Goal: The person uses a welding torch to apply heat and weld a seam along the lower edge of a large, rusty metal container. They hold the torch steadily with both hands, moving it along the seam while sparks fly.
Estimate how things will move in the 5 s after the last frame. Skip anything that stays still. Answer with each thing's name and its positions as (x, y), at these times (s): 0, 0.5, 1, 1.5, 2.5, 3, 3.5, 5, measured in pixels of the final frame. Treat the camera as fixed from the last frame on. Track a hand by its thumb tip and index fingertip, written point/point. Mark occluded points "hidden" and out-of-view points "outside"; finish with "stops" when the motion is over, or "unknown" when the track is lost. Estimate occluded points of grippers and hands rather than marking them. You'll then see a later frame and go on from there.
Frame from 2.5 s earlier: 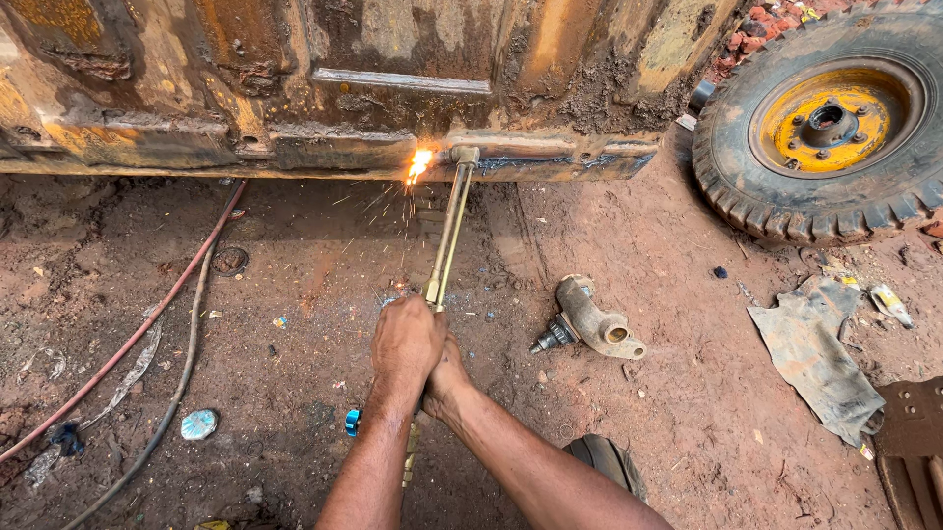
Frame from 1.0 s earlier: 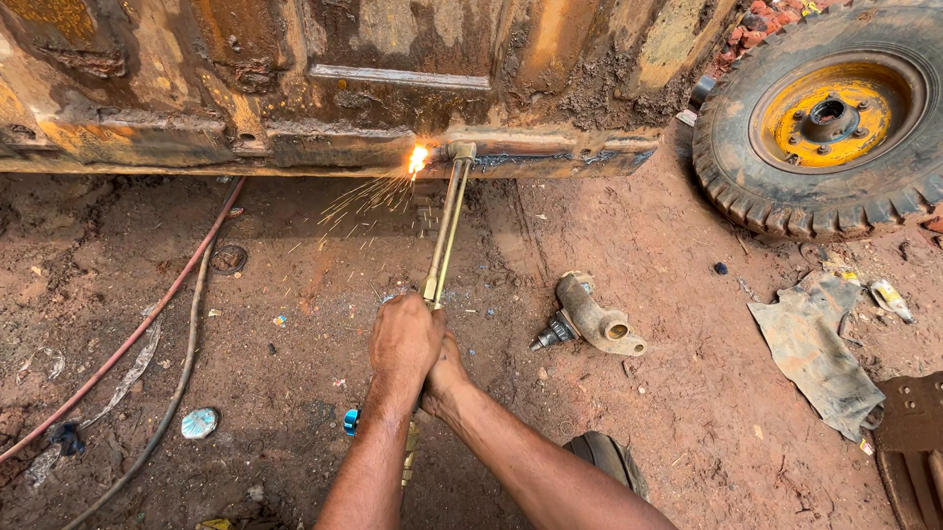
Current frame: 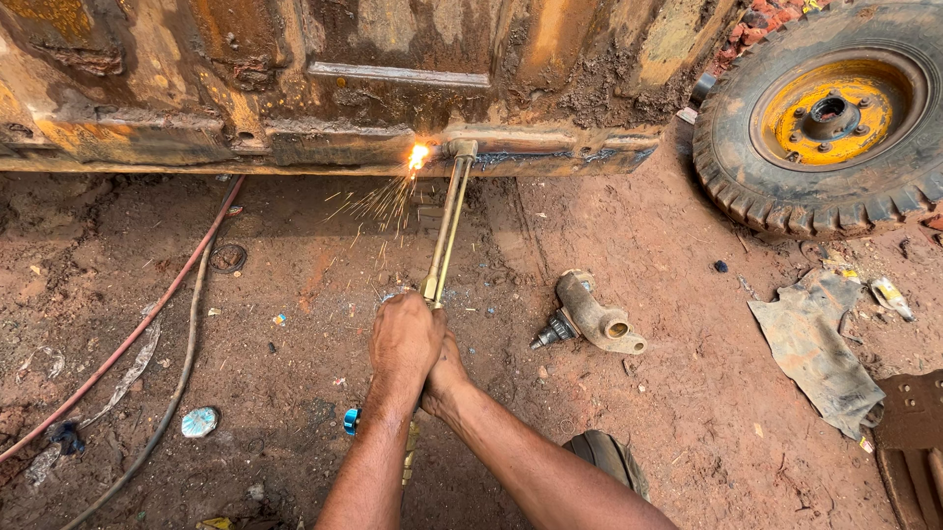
brass gas torch with blue lever: (433, 289) (433, 288) (434, 288) (433, 289) (486, 378) (457, 385) (455, 337) (440, 304)
left hand: (439, 314)/(419, 319) (440, 314)/(420, 320) (439, 314)/(420, 318) (439, 313)/(420, 314) (473, 457)/(431, 411) (416, 487)/(408, 475) (467, 362)/(438, 346) (445, 319)/(417, 312)
right hand: (413, 329)/(400, 331) (416, 327)/(401, 330) (412, 328)/(400, 331) (415, 329)/(401, 330) (456, 394)/(453, 374) (419, 425)/(418, 380) (424, 382)/(401, 364) (417, 337)/(400, 337)

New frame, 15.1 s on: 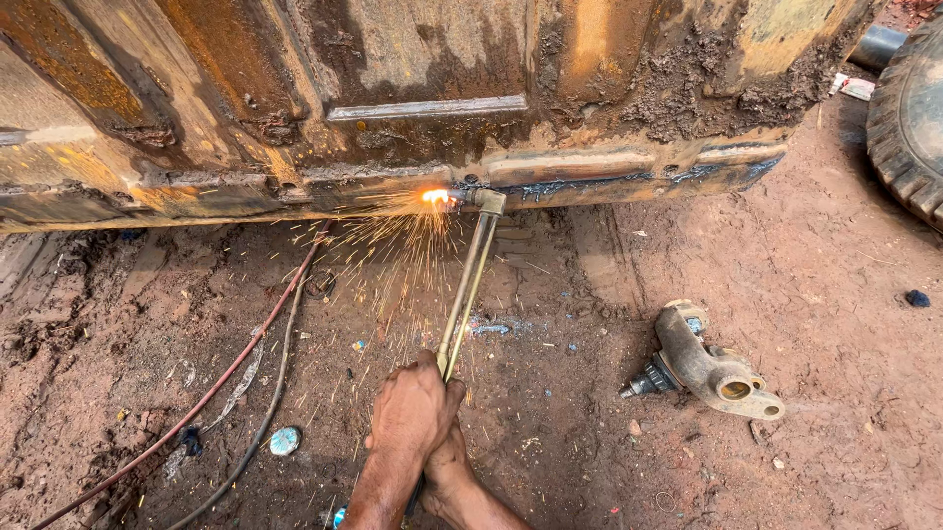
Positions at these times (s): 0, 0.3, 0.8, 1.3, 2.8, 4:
brass gas torch with blue lever: (445, 361) (444, 361) (441, 362) (441, 361) (543, 411) hidden
pair of red and dark gas hoses: (262, 365) (262, 365) (262, 365) (262, 365) outside (636, 387)
left hand: (451, 383)/(429, 375) (450, 382)/(427, 376) (450, 383)/(424, 377) (447, 381)/(422, 377) outside outside
right hand: (407, 411)/(397, 406) (410, 406)/(396, 402) (406, 406)/(389, 405) (409, 406)/(392, 405) (497, 448)/(487, 397) outside

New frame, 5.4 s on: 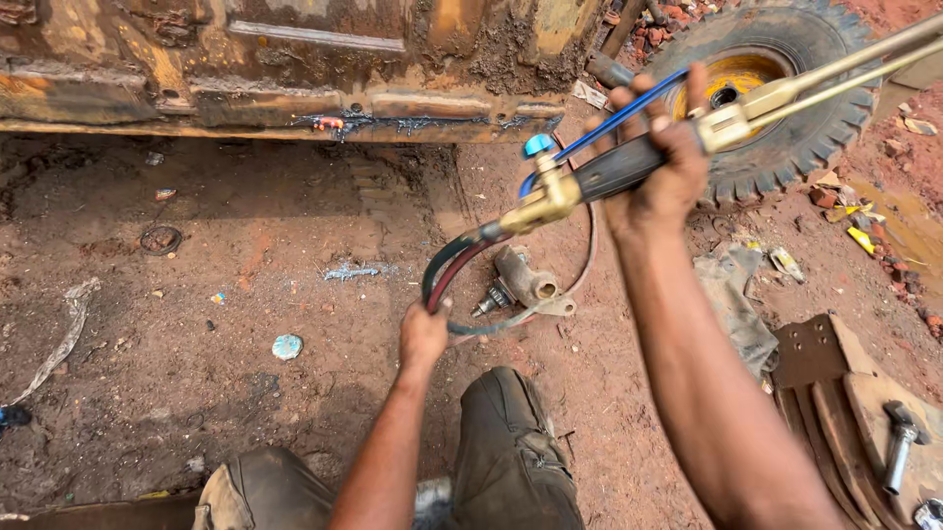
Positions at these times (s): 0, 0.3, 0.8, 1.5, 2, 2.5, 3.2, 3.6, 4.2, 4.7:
brass gas torch with blue lever: (732, 122) (497, 257) (377, 278) (378, 270) stops
pair of red and dark gas hoses: (508, 321) (548, 342) (577, 282) stops
left hand: (447, 302)/(437, 312) (373, 446)/(366, 434) (389, 286)/(360, 269) (375, 294)/(366, 287) stops
right hand: (662, 126)/(696, 70) (454, 283)/(464, 240) (362, 311)/(348, 311) (353, 295)/(342, 288) (356, 291)/(340, 288) (361, 290)/(339, 289) (352, 296)/(334, 294) (359, 290)/(341, 287) (358, 288)/(341, 284) (361, 284)/(345, 279)

